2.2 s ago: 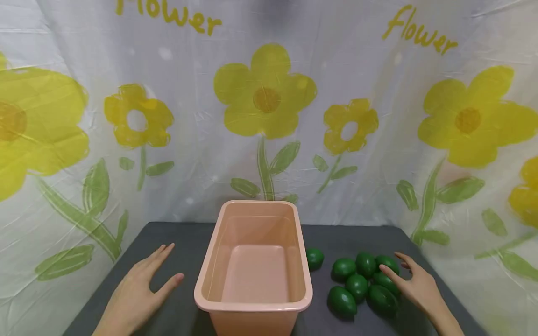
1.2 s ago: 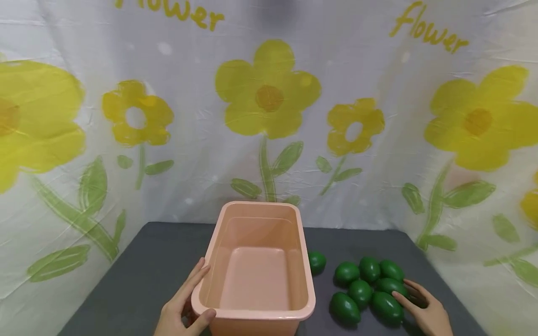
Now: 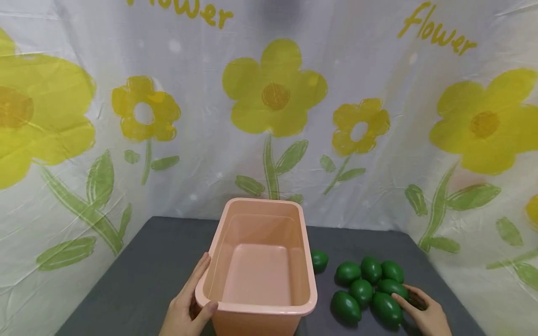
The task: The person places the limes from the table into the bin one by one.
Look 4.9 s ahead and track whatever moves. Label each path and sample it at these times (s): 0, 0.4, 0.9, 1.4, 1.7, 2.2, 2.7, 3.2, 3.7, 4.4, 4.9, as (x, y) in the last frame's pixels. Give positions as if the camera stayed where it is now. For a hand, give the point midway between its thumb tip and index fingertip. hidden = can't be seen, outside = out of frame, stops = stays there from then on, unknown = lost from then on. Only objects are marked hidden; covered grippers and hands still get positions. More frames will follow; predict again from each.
green lime: (393, 290) (393, 289) (398, 286) (400, 283) (395, 280) (384, 275) (372, 266) (349, 256) (325, 254) (304, 255) (292, 261)
right hand: (393, 289) (393, 289) (400, 283) (400, 280) (395, 278) (385, 271) (372, 258) (349, 251) (326, 249) (304, 251) (293, 256)

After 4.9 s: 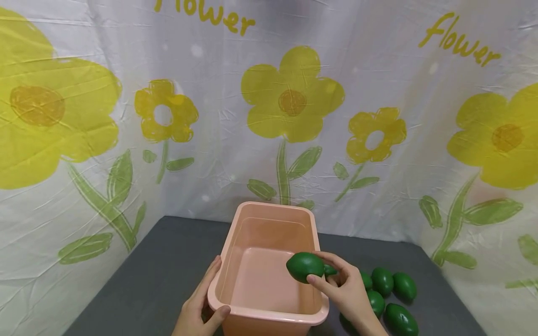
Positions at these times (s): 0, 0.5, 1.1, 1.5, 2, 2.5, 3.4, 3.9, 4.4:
green lime: (305, 267) (301, 273) (290, 312) stops
right hand: (305, 262) (300, 268) (310, 267) (323, 270) (346, 273) (362, 284) (355, 317) stops

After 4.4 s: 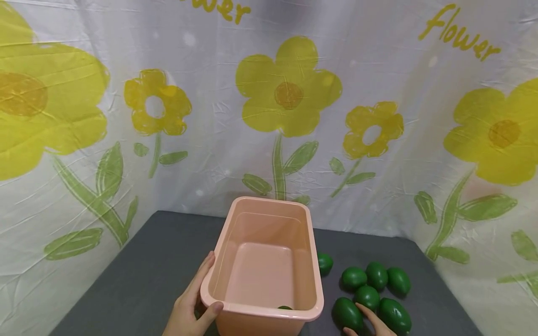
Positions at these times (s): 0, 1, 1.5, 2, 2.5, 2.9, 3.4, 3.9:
green lime: (347, 315) (354, 305) (354, 298) (347, 277) (344, 262) (332, 256) (313, 252) (307, 252)
right hand: (346, 313) (352, 302) (353, 293) (348, 274) (346, 262) (332, 255) (314, 251) (307, 251)

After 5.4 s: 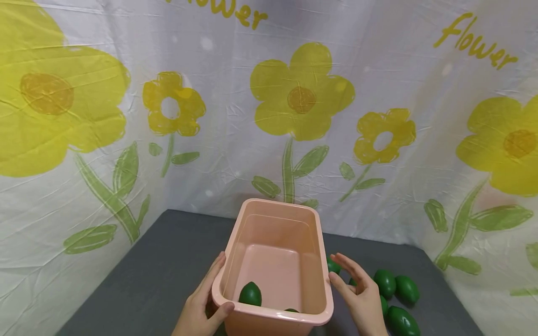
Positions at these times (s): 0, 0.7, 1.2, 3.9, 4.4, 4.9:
green lime: (403, 322) (403, 322) hidden hidden hidden (410, 311)
right hand: (327, 260) (354, 269) (364, 277) unknown

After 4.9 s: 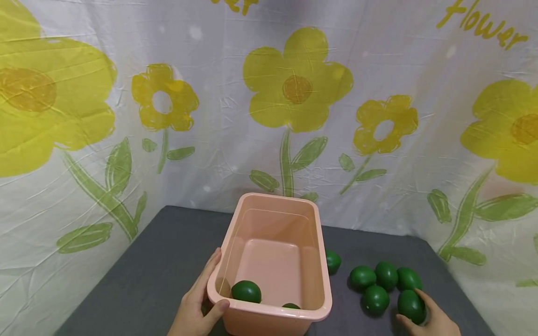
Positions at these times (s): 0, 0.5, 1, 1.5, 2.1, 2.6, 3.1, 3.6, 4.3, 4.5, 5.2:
green lime: (411, 306) (400, 303) (391, 302) (379, 300) (373, 295) (368, 287) (358, 272) (348, 261) (325, 252) (318, 252) (314, 252)
right hand: (403, 306) (392, 298) (384, 294) (374, 290) (367, 288) (362, 279) (354, 264) (344, 254) (322, 248) (316, 247) (312, 247)

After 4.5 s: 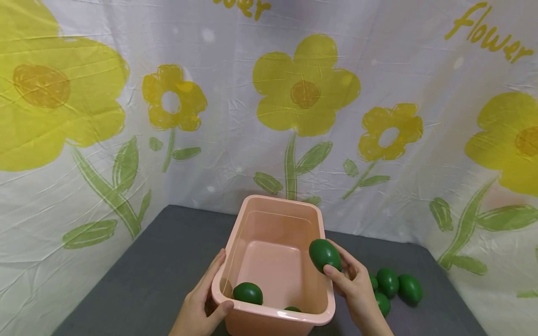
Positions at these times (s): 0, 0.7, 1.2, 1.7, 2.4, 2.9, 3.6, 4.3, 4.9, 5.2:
green lime: (324, 256) (320, 255) (274, 294) stops
right hand: (320, 251) (316, 250) (316, 253) (325, 256) (338, 263) (351, 268) (364, 276) (368, 285) (367, 295) (368, 301)

